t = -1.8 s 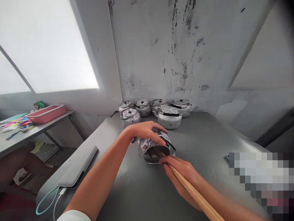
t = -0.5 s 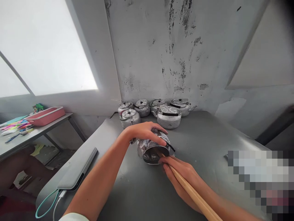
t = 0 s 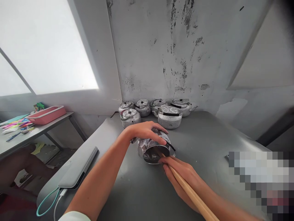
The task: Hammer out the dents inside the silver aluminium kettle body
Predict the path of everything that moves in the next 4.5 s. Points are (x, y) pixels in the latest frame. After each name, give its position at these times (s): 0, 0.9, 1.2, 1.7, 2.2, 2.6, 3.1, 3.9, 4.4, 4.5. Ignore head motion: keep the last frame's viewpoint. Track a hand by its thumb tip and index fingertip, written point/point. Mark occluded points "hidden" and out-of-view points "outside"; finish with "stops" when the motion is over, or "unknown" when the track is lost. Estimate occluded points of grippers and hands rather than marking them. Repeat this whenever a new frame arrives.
wooden-handled hammer: (186, 187) (193, 185) (188, 186) (189, 186) (192, 186) (196, 187) (191, 186) (183, 185) (184, 185) (182, 185)
left hand: (166, 145)/(169, 134) (166, 144)/(168, 134) (166, 144)/(169, 134) (166, 144)/(168, 134) (167, 144)/(169, 134) (171, 151)/(171, 135) (164, 148)/(170, 135) (167, 145)/(170, 135) stops
right hand: (166, 165)/(159, 166) (166, 162)/(159, 162) (166, 162)/(159, 162) (166, 162)/(160, 163) (166, 163)/(160, 165) (170, 165)/(160, 158) (169, 165)/(160, 165) (162, 172)/(165, 175) stops

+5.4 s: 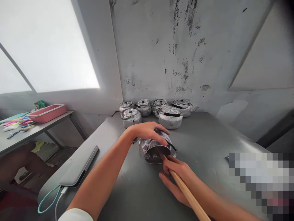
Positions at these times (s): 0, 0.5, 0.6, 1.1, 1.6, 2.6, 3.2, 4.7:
wooden-handled hammer: (182, 185) (186, 186) (186, 185) (182, 185) (176, 185) (182, 186) (184, 187) (185, 187)
right hand: (163, 171)/(171, 177) (163, 172)/(172, 177) (163, 171)/(172, 176) (163, 173)/(171, 178) (175, 174)/(168, 180) (165, 159)/(165, 172) (166, 158)/(172, 178) (167, 159)/(171, 177)

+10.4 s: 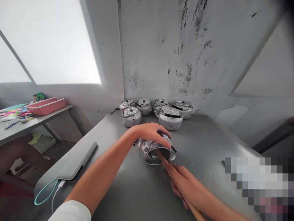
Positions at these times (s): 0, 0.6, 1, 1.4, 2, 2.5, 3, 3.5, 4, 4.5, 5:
wooden-handled hammer: (178, 185) (180, 187) (179, 185) (176, 182) (175, 181) (177, 183) (180, 186) (187, 188) (185, 190) (184, 188) (182, 187)
right hand: (165, 162)/(165, 178) (165, 162)/(167, 178) (166, 161)/(167, 176) (164, 160)/(166, 176) (164, 160)/(164, 177) (165, 160)/(168, 180) (166, 159)/(170, 178) (169, 160)/(172, 177) (165, 161)/(161, 170) (166, 162)/(162, 172) (167, 162)/(163, 172)

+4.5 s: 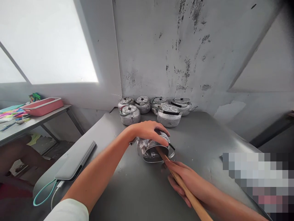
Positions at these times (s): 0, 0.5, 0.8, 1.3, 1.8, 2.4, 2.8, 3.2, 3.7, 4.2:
wooden-handled hammer: (182, 184) (181, 183) (181, 183) (180, 184) (181, 183) (188, 183) (179, 183) (175, 183) (177, 185) (181, 184)
right hand: (165, 159)/(161, 168) (165, 159)/(162, 169) (164, 157)/(164, 171) (164, 157)/(166, 175) (164, 158)/(167, 175) (170, 169)/(169, 170) (171, 173)/(166, 168) (162, 176)/(163, 178) (165, 170)/(155, 155) (166, 169)/(155, 155)

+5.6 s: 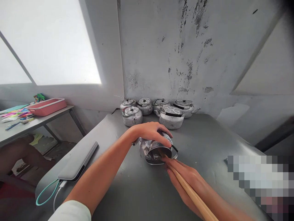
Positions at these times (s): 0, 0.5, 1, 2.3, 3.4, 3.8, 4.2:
right hand: (171, 169)/(160, 156) (170, 172)/(157, 158) (168, 176)/(157, 164) (171, 174)/(160, 161) stops

